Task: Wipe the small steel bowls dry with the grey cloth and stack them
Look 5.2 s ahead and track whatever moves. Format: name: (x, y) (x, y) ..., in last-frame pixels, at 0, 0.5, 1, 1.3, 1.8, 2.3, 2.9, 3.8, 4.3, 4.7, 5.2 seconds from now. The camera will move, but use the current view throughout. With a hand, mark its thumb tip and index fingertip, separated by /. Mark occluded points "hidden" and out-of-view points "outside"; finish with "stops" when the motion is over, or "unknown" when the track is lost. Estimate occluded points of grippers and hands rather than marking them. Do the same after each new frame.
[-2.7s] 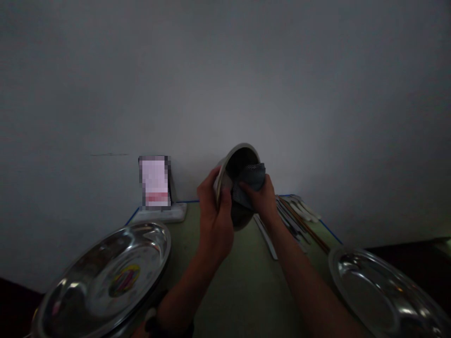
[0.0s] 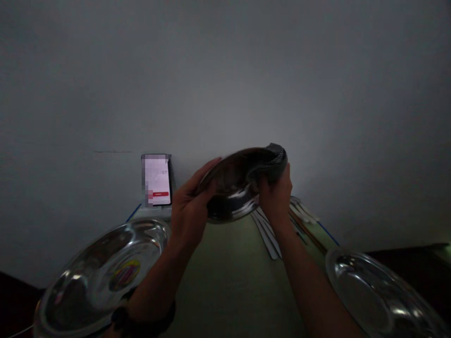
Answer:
small steel bowl: (235, 184) (210, 161) (220, 178) (225, 188) (225, 204) (217, 171) (229, 208) (234, 170) (229, 177) (233, 194) (236, 222)
grey cloth: (271, 164) (234, 183) (244, 176) (255, 169) (256, 173) (238, 189) (247, 184) (253, 179) (256, 177) (275, 173) (253, 184)
left hand: (218, 182)/(220, 161) (196, 175)/(183, 149) unknown
right hand: (259, 174)/(264, 164) (219, 184)/(218, 179) (229, 181)/(236, 174) (246, 182)/(255, 168) (244, 176)/(255, 174) (232, 180)/(237, 176) (247, 187)/(247, 180) unknown

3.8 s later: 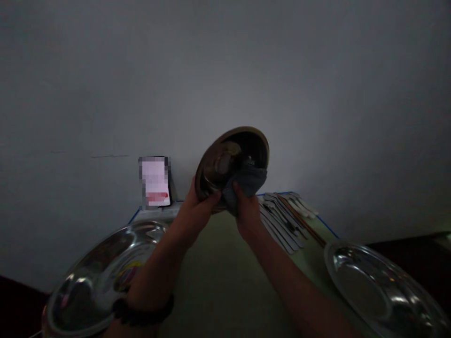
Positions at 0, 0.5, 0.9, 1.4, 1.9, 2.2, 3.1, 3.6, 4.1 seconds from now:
small steel bowl: (231, 167) (225, 174) (229, 191) (234, 218) (224, 173) (224, 192) (226, 203) (228, 198) (210, 175)
grey cloth: (250, 175) (253, 173) (271, 168) (249, 180) (241, 180) (250, 177) (253, 173) (261, 168) (240, 185)
left hand: (222, 190)/(214, 172) (214, 183)/(209, 175) (223, 199)/(225, 183) (226, 226)/(230, 206) (227, 197)/(213, 166) (221, 186)/(213, 161) (215, 180)/(223, 168) (214, 174)/(225, 165) (200, 167)/(197, 154)

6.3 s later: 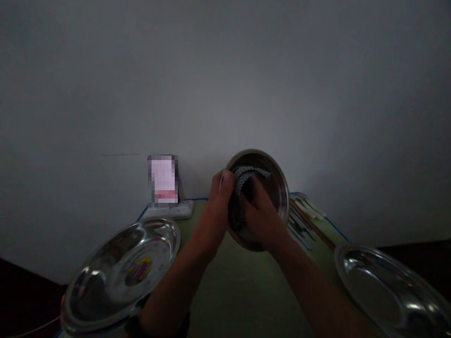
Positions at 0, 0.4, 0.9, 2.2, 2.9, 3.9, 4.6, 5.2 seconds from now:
small steel bowl: (258, 199) (239, 185) (260, 202) (246, 178) (239, 203) (233, 213) (232, 196) (230, 181)
grey cloth: (243, 189) (226, 215) (251, 184) (259, 184) (267, 177) (243, 187) (240, 187) (275, 170)
left hand: (229, 172)/(239, 168) (212, 159)/(222, 160) (238, 175)/(245, 173) (233, 201)/(222, 161) (232, 189)/(237, 171) (222, 199)/(233, 183) unknown
right hand: (233, 185)/(230, 177) (230, 210)/(224, 208) (240, 182)/(236, 177) (245, 187)/(266, 171) (260, 181)/(261, 176) (257, 191)/(240, 185) (231, 186)/(229, 188) (265, 181)/(262, 179)

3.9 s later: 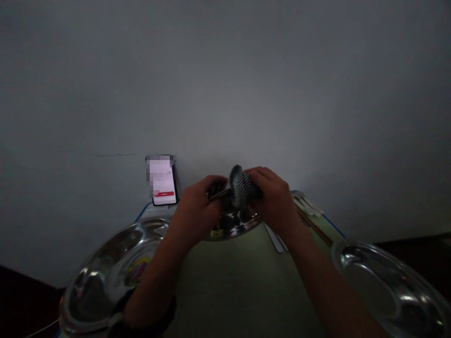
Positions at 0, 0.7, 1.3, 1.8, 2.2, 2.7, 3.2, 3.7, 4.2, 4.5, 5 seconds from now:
small steel bowl: (232, 212) (230, 196) (229, 181) (237, 193) (219, 172) (235, 208) (232, 213) (233, 207) (228, 211) (230, 207) (231, 207)
grey cloth: (241, 187) (238, 187) (272, 170) (279, 170) (242, 191) (260, 178) (242, 194) (245, 204) (233, 201) (244, 193) (251, 197)
right hand: (255, 190)/(238, 184) (230, 186)/(227, 188) (262, 181)/(259, 179) (261, 174)/(264, 171) (234, 185)/(236, 178) (254, 186)/(250, 178) (244, 196)/(240, 191) (239, 206)/(240, 201) (244, 198)/(229, 189) (247, 197)/(241, 188) (243, 201)/(242, 195)

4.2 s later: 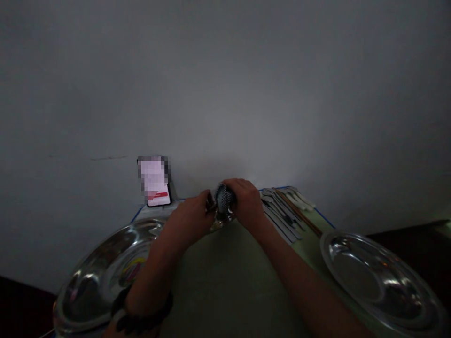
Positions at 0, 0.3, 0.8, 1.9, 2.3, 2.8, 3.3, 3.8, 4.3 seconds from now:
small steel bowl: (220, 208) (222, 204) (224, 205) (223, 204) (220, 205) (202, 170) (220, 211) (216, 193) (219, 196)
grey cloth: (224, 198) (236, 190) (244, 194) (241, 177) (239, 173) (238, 175) (238, 176) (256, 162) (224, 183)
left hand: (213, 207)/(213, 200) (204, 210)/(210, 199) (204, 206)/(205, 200) (214, 191)/(217, 180) (215, 184)/(215, 173) (180, 167)/(183, 163) (216, 189)/(224, 181) (198, 173)/(202, 177) (204, 174)/(208, 170)
right hand: (235, 195)/(220, 187) (238, 194)/(232, 185) (236, 198)/(235, 192) (238, 184)/(238, 170) (235, 179)/(236, 175) (236, 171)/(235, 170) (239, 185)/(234, 175) (246, 170)/(252, 160) (228, 187)/(230, 173)

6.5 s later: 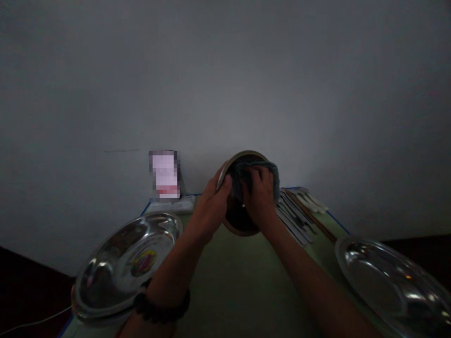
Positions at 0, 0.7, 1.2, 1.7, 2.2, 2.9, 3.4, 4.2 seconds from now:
small steel bowl: (246, 192) (229, 182) (238, 191) (238, 183) (243, 189) (243, 188) (239, 192) (240, 190)
grey cloth: (254, 177) (241, 190) (255, 189) (257, 184) (243, 181) (252, 181) (237, 183) (254, 174)
left hand: (233, 174)/(233, 161) (219, 170)/(220, 154) (227, 173)/(230, 160) (224, 172)/(222, 159) (226, 172)/(224, 162) (234, 176)/(234, 161) (225, 174)/(226, 163) (224, 170)/(225, 164)
right hand: (243, 180)/(243, 172) (234, 201)/(228, 196) (246, 189)/(239, 186) (236, 197)/(234, 177) (227, 199)/(221, 173) (244, 197)/(244, 179) (227, 195)/(217, 186) (263, 182)/(256, 170)

